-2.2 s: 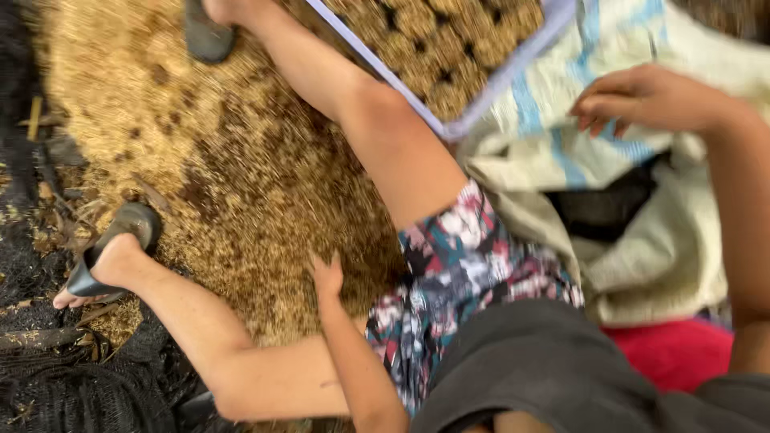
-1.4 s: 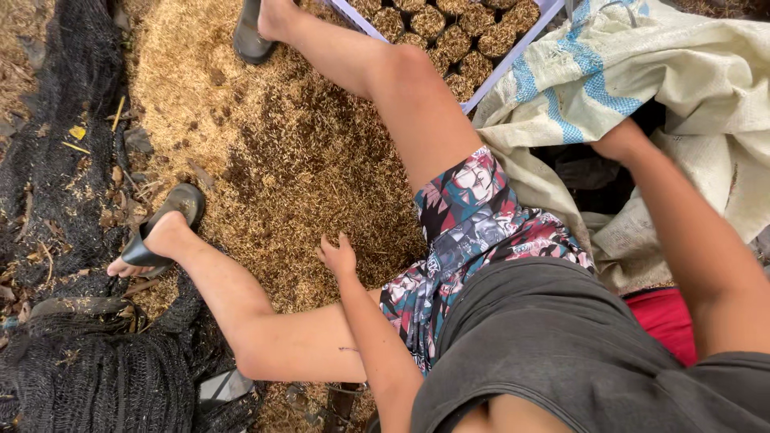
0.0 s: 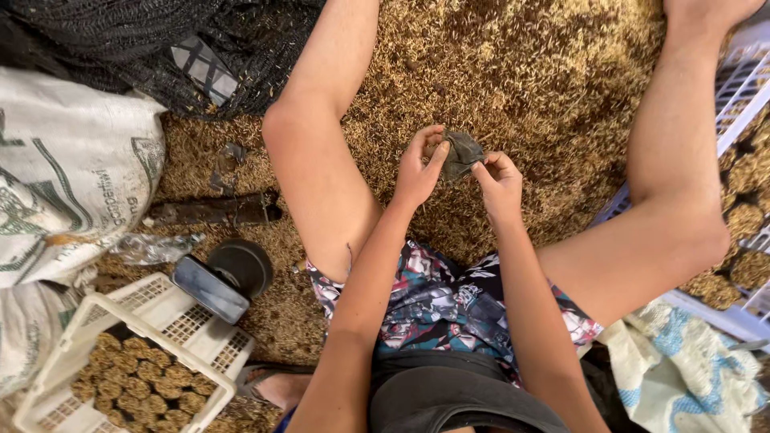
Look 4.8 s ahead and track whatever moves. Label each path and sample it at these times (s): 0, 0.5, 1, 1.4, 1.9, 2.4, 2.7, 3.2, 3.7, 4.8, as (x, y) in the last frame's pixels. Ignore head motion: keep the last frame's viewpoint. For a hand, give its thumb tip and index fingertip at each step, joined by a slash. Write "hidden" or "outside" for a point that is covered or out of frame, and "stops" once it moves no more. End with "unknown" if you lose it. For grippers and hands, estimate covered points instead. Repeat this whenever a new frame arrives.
small black plastic seedling bag: (461, 154) (458, 162) (480, 159) (490, 165) (497, 163) (575, 139) (552, 111) (521, 119) (510, 183) (464, 144)
smartphone with dark reflective screen: (203, 70) (203, 70) hidden hidden hidden (121, 102) (131, 73) (239, 36) stops
left hand: (448, 143)/(444, 128) (451, 144)/(452, 138) (460, 144)/(461, 144) (475, 146)/(472, 145) (476, 153)/(474, 143) (194, 85)/(167, 85) (209, 78)/(169, 95) (206, 70)/(167, 64) (491, 167)/(495, 159) (447, 134)/(448, 130)
right hand: (475, 162)/(482, 162) (472, 185)/(479, 178) (499, 179)/(506, 177) (496, 187)/(492, 172) (519, 163)/(515, 151) (593, 146)/(575, 114) (568, 117)/(564, 90) (541, 117)/(532, 106) (520, 183)/(512, 172) (479, 160)/(485, 144)

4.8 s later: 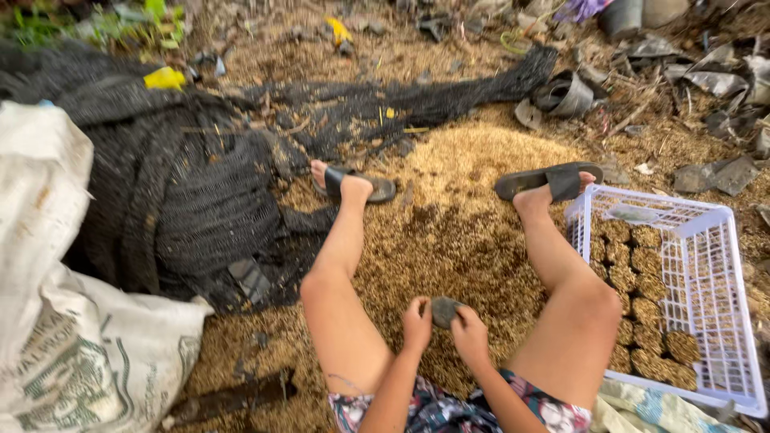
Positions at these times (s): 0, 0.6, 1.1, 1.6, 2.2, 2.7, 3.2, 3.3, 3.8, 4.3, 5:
small black plastic seedling bag: (444, 312) (448, 333) (442, 316) (437, 299) (457, 288) (488, 296) (480, 287) (485, 293) (488, 287) (485, 292) (490, 293)
left hand: (430, 306)/(430, 305) (437, 308)/(439, 306) (440, 296)/(441, 295) (424, 281)/(424, 281) (443, 277)/(439, 276) (470, 284)/(464, 282) (462, 275)/(460, 272) (468, 279)/(466, 275) (469, 283)/(470, 280) (460, 283)/(461, 284) (463, 285)/(464, 285)
right hand: (458, 320)/(459, 308) (488, 297)/(487, 295) (462, 302)/(465, 301) (435, 323)/(444, 325) (477, 295)/(468, 284) (487, 312)/(489, 289) (482, 306)/(482, 303) (486, 304)/(484, 298) (496, 295)/(489, 286) (494, 292)/(489, 289) (491, 296)/(491, 293)

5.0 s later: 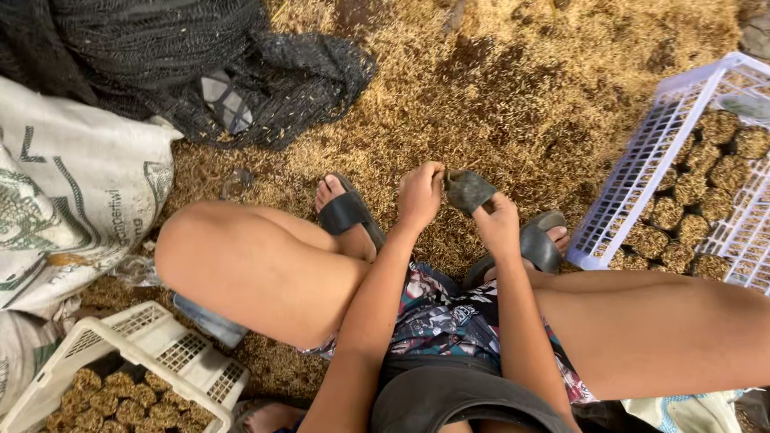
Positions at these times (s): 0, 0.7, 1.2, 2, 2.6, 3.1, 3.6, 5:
small black plastic seedling bag: (468, 191) (462, 195) (432, 191) (419, 176) (419, 163) (406, 161) (416, 171) (427, 182)
left hand: (439, 173)/(441, 172) (454, 194)/(462, 176) (421, 189)/(418, 177) (406, 176)/(402, 157) (408, 169)/(397, 158) (397, 166)/(385, 157) (406, 169)/(401, 163) (420, 184)/(428, 187)
right hand: (468, 197)/(470, 192) (477, 199)/(479, 187) (481, 236)/(494, 239) (451, 213)/(450, 207) (445, 223)/(449, 222) (427, 229)/(439, 195) (494, 171)/(510, 146) (491, 163)/(496, 152)

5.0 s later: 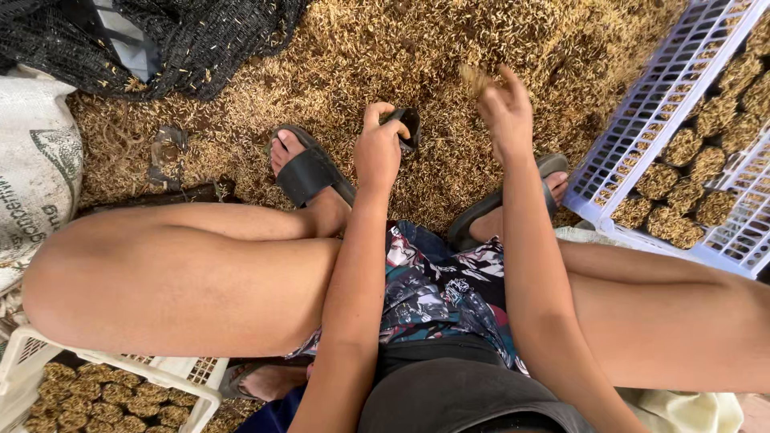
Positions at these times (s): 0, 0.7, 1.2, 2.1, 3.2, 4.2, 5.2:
small black plastic seedling bag: (403, 127) (391, 119) (410, 127) (399, 111) (390, 103) (415, 132) (415, 132)
left hand: (394, 130)/(404, 134) (393, 131)/(374, 101) (403, 141)/(401, 111) (398, 126)/(377, 93) (382, 119)/(377, 93) (401, 139)/(407, 111) (411, 139)/(412, 119)
right hand: (484, 97)/(491, 79) (420, 144)/(452, 102) (439, 126)/(438, 121) (446, 169)/(454, 200) (440, 138)/(441, 140) (421, 142)/(424, 121) (421, 131)/(426, 125)

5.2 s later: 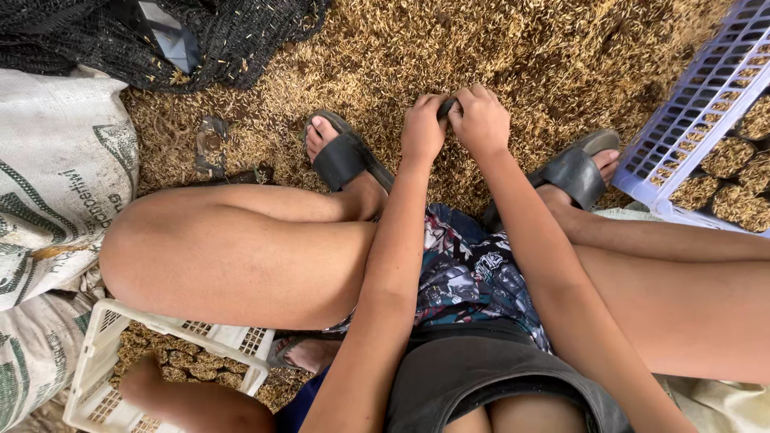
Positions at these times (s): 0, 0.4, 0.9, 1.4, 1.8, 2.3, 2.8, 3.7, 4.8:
small black plastic seedling bag: (448, 108) (447, 107) (447, 115) (444, 121) (444, 125) (443, 122) (446, 125) (438, 132) (441, 134)
left hand: (444, 116)/(444, 94) (440, 115)/(437, 98) (443, 131)/(437, 106) (443, 132)/(445, 110) (443, 134)/(431, 120) (437, 133)/(428, 118) (437, 113)/(440, 107) (413, 140)/(420, 108) (393, 136)/(382, 120)
right hand: (454, 107)/(459, 101) (461, 112)/(463, 103) (467, 119)/(469, 119) (450, 125)/(454, 112) (460, 133)/(469, 130) (460, 118)/(465, 118) (461, 146)/(458, 115) (463, 128)/(465, 121) (475, 154)/(474, 145)

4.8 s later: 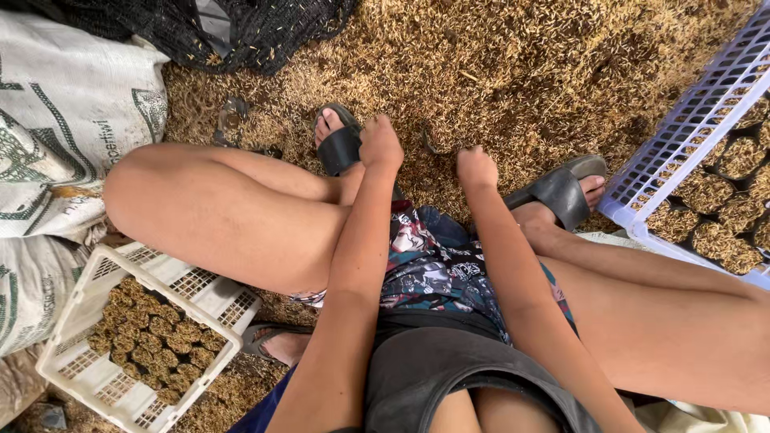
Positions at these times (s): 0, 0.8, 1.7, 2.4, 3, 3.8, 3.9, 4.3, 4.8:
left hand: (390, 135)/(383, 119) (388, 121)/(346, 90) (447, 139)/(439, 116) (431, 126)/(422, 119) (430, 124)/(423, 130) (428, 143)/(420, 158) (425, 125)/(419, 136) (437, 116)/(420, 118) (434, 126)/(428, 128)
right hand: (468, 166)/(469, 158) (462, 152)/(463, 131) (444, 151)/(459, 124) (451, 154)/(466, 124) (443, 165)/(436, 134) (440, 150)/(436, 148) (444, 140)/(443, 137) (427, 163)/(436, 127) (430, 164)/(434, 135)

